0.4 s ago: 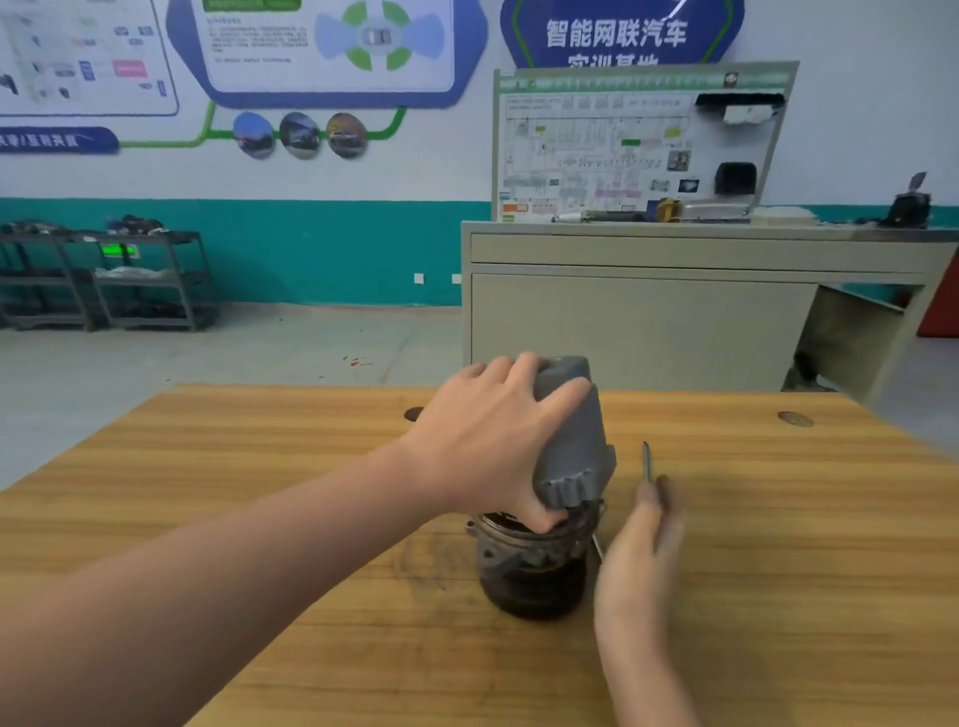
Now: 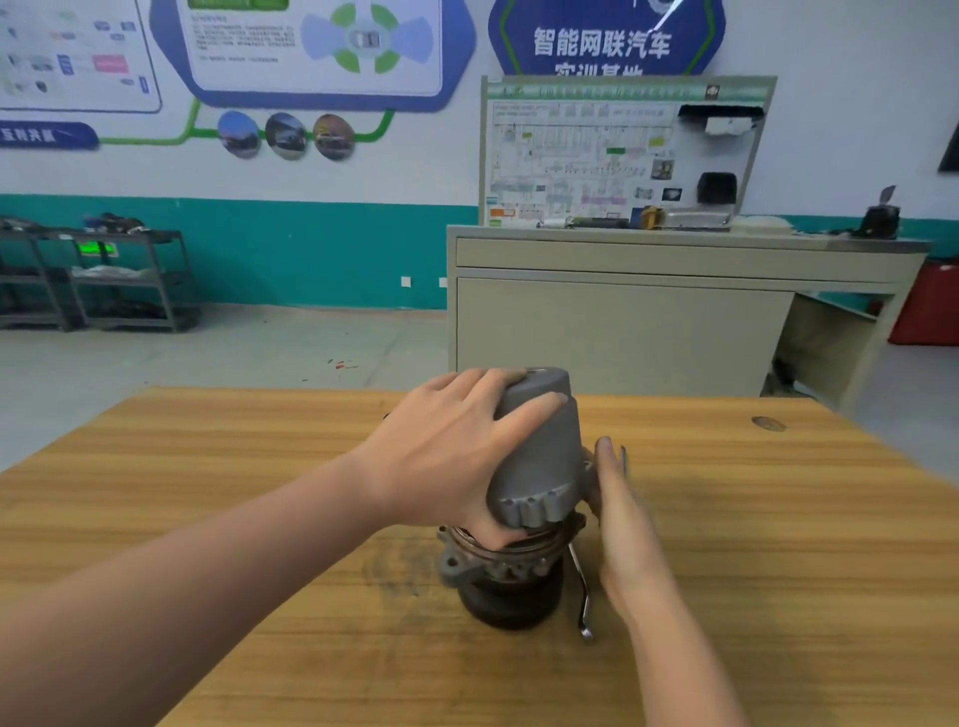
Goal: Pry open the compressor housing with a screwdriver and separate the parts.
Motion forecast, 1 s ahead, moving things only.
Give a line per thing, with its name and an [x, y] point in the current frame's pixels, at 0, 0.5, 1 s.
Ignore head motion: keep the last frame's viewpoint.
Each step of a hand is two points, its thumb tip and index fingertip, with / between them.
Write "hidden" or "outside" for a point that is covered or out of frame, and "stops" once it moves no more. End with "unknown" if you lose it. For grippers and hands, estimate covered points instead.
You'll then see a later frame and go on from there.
gray metal compressor housing cover: [527, 447] [475, 277] [346, 480]
left hand: [523, 536]/[545, 386] [514, 356]/[443, 213] [287, 434]/[323, 463]
right hand: [591, 439]/[545, 445] [586, 298]/[606, 249] [401, 435]/[399, 430]

